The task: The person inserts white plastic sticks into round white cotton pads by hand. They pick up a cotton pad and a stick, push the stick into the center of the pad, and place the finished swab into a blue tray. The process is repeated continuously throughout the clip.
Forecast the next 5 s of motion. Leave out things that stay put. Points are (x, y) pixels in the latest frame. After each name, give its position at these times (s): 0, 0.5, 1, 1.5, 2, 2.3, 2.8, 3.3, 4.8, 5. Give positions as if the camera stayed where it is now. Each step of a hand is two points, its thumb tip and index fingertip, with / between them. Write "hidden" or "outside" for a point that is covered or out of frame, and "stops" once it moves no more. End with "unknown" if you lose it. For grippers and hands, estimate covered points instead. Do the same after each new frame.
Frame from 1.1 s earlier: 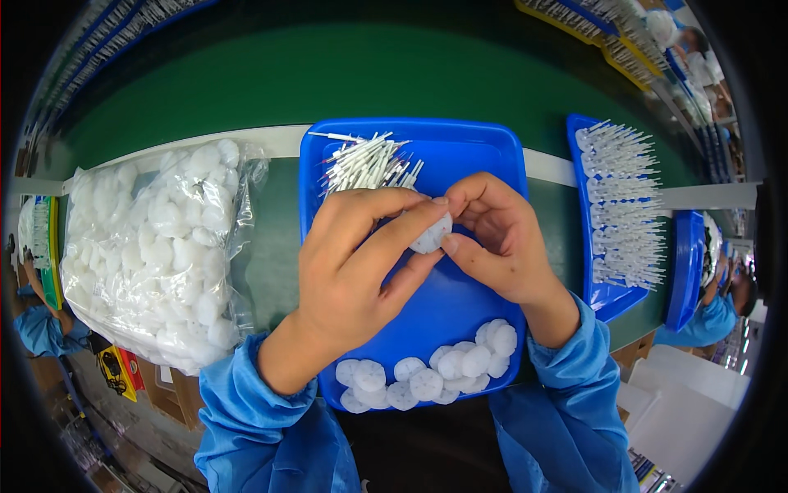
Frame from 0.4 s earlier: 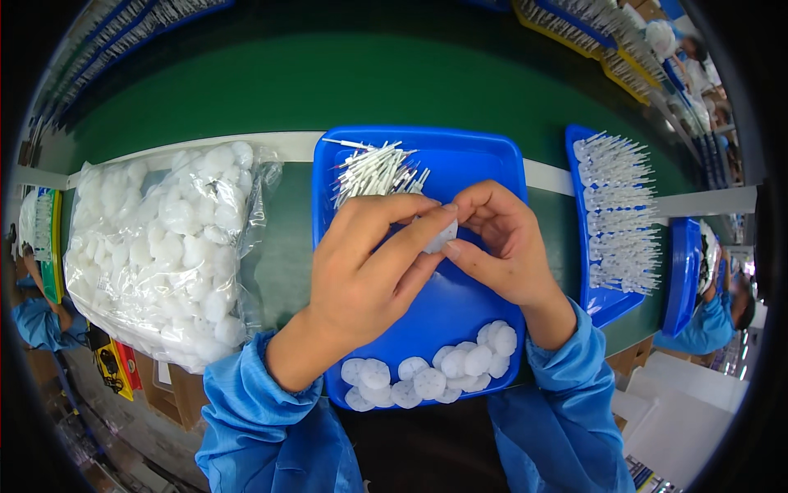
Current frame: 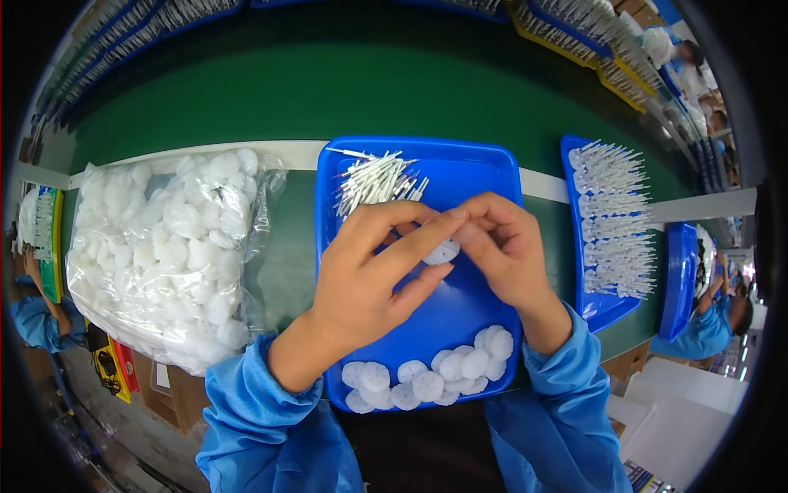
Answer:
round white perforated disc with sticks: (441, 250) (370, 201) (401, 213) (411, 216) (420, 223) (420, 228) (425, 235) (435, 244) (455, 278) (461, 280)
left hand: (429, 263)/(447, 219) (353, 199)/(373, 174) (391, 237)/(408, 184) (391, 236)/(407, 201) (403, 244)/(413, 211) (405, 250)/(413, 216) (411, 262)/(421, 211) (417, 266)/(444, 219) (409, 277)/(416, 269) (397, 277)/(410, 265)
right hand: (454, 236)/(455, 229) (427, 212)/(420, 205) (449, 243)/(443, 221) (440, 246)/(437, 225) (437, 238)/(449, 230) (430, 246)/(439, 232) (446, 242)/(445, 206) (445, 245)/(443, 228) (448, 282)/(447, 272) (461, 283)/(461, 273)

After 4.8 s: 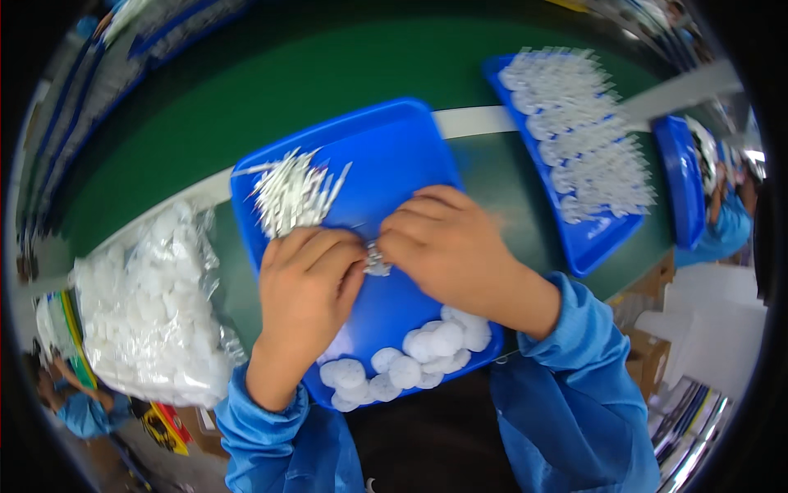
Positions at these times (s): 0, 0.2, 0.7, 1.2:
round white perforated disc with sticks: (377, 260) (386, 260) (606, 227) (619, 229)
left hand: (355, 266)/(356, 257) (341, 270)/(347, 256) (321, 305)/(330, 296) (331, 300)/(342, 293)
right hand: (395, 259)/(390, 249) (410, 257)/(404, 247) (607, 231)/(614, 229) (496, 293)/(505, 288)

